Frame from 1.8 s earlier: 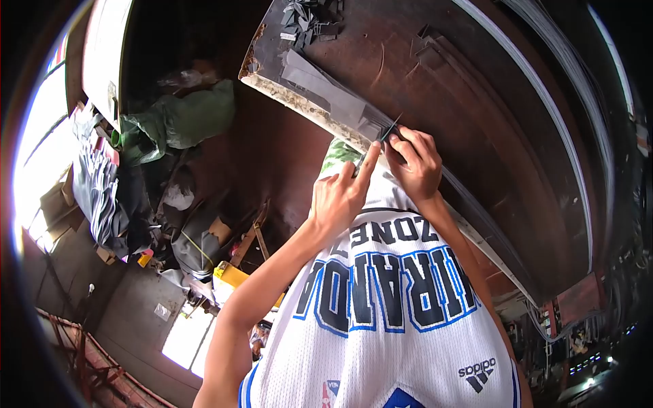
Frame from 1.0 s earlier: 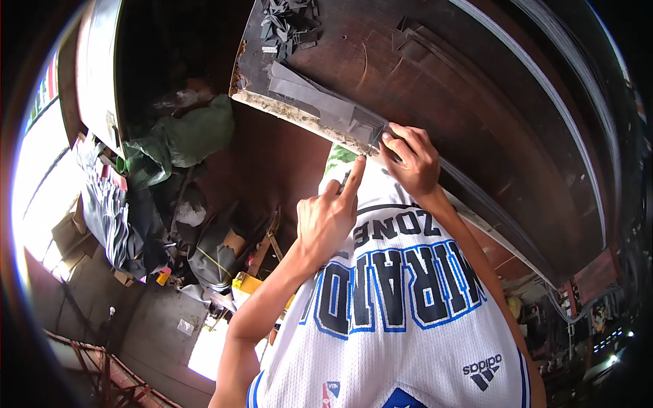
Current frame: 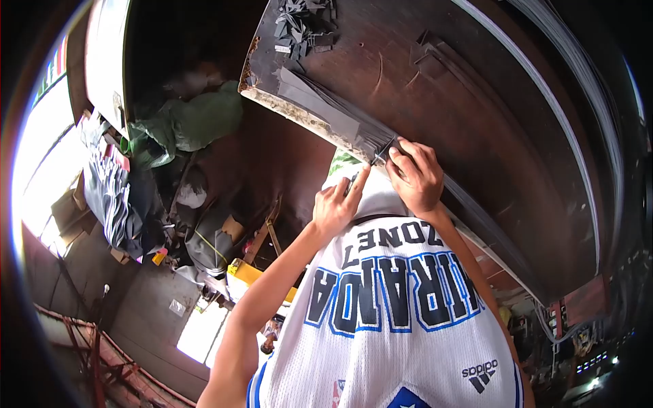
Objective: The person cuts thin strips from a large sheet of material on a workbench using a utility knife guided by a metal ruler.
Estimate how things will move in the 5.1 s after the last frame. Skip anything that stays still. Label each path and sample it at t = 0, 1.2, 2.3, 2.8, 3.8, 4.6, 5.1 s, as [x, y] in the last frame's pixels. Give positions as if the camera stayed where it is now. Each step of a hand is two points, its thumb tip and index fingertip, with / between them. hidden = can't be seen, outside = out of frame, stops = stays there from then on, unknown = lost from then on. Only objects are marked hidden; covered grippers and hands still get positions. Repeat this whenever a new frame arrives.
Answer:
teal utility knife: [369, 164] [379, 160] [378, 160] [373, 159] [376, 161] [380, 158] [381, 155]
left hand: [356, 191]/[367, 163] [360, 208]/[371, 164] [361, 201]/[374, 166] [359, 185]/[370, 160] [362, 205]/[371, 160] [364, 189]/[375, 162] [362, 195]/[379, 157]

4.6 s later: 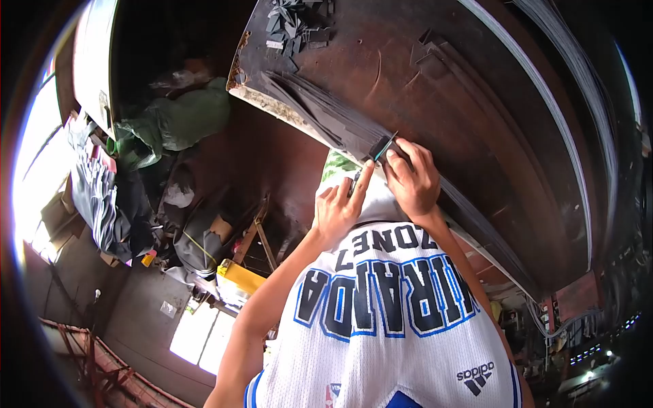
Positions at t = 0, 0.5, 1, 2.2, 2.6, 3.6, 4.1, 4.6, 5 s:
left hand: [357, 190]/[370, 164] [356, 198]/[375, 160] [350, 215]/[368, 170] [354, 203]/[371, 164] [356, 196]/[368, 166] [357, 212]/[368, 165] [360, 195]/[373, 161] [356, 204]/[370, 168] [353, 217]/[367, 171]

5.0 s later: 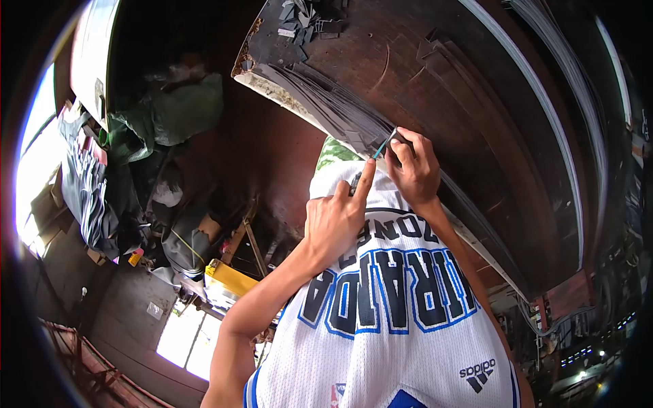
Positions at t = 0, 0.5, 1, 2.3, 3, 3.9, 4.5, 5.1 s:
teal utility knife: [375, 156] [365, 164] [362, 162] [380, 151] [377, 144] [377, 149] [354, 158] [363, 154]
left hand: [353, 207]/[369, 161] [348, 209]/[363, 167] [352, 199]/[367, 164] [361, 188]/[375, 148] [362, 190]/[376, 148] [357, 194]/[374, 153] [361, 171]/[371, 142] [362, 189]/[371, 151]
right hand: [394, 148]/[396, 145] [395, 146]/[395, 142] [396, 146]/[396, 142] [395, 147]/[409, 118] [389, 151]/[399, 128] [393, 149]/[403, 125] [397, 142]/[406, 118] [392, 146]/[403, 117]

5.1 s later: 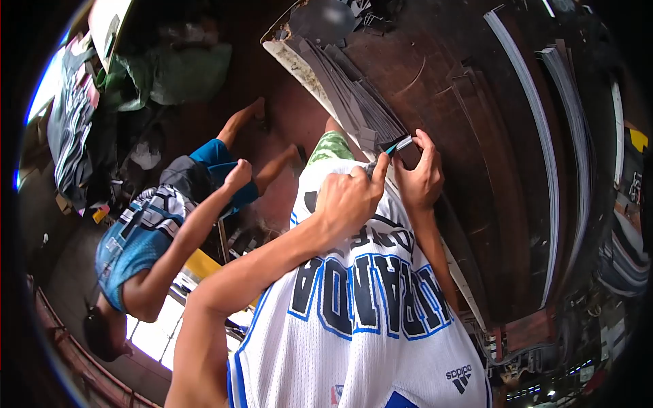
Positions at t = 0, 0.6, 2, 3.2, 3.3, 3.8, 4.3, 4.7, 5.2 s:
teal utility knife: [389, 152] [368, 152] [371, 150] [608, 109] stops
bunch of short gray strip offcuts: [354, 96] [354, 96] [354, 96] [354, 96] [354, 96] [390, 92] [403, 98] [402, 92] [445, 29]
left hand: [365, 190]/[382, 155] [359, 178]/[379, 149] [382, 147]/[386, 136] [402, 90]/[436, 71] [381, 132]/[421, 111] [399, 152]/[437, 139] [412, 160]/[451, 141] [419, 152]/[443, 130] [496, 67]/[499, 34]
right hand: [400, 155]/[420, 130] [405, 151]/[423, 129] [415, 143]/[434, 121] [414, 144]/[433, 122] [417, 147]/[437, 125] [430, 157]/[451, 133] [437, 163]/[459, 142] stops

